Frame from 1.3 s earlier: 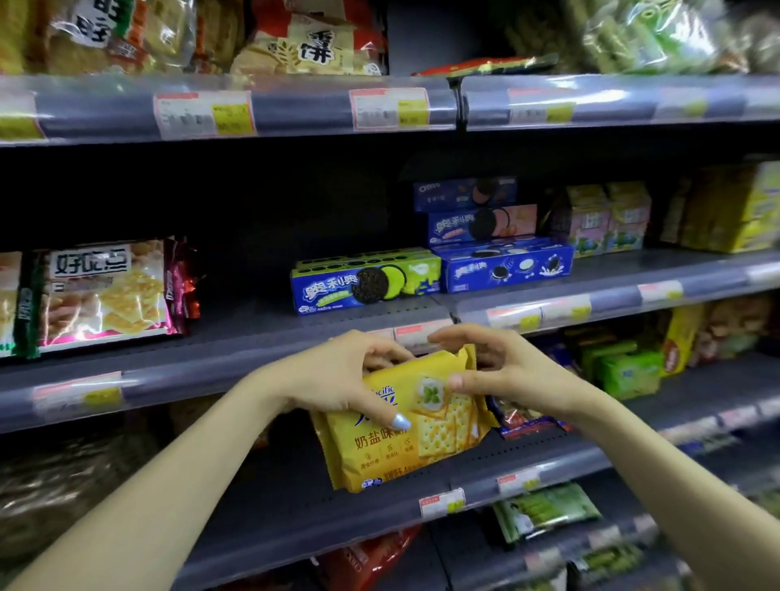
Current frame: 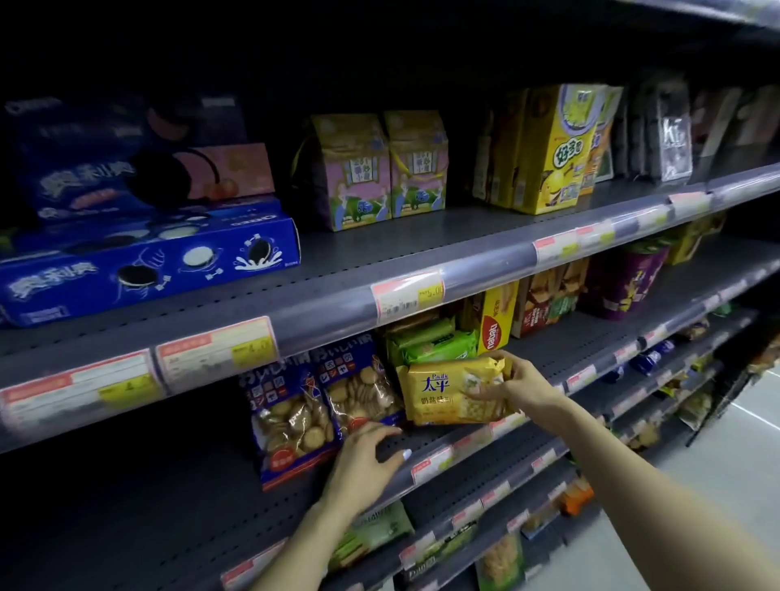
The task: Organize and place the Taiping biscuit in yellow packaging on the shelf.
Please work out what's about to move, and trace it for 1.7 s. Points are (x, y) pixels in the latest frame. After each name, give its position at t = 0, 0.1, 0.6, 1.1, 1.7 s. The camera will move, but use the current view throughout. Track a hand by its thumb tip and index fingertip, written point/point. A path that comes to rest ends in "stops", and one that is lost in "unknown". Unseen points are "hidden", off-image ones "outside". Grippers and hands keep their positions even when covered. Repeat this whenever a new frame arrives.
left hand: (407, 449)/(400, 427) (414, 446)/(406, 428) (426, 441)/(388, 415) (423, 444)/(384, 420) (427, 441)/(385, 421)
right hand: (469, 399)/(472, 367) (472, 395)/(472, 361) (479, 382)/(473, 350) (476, 381)/(477, 347) (474, 378)/(475, 342)

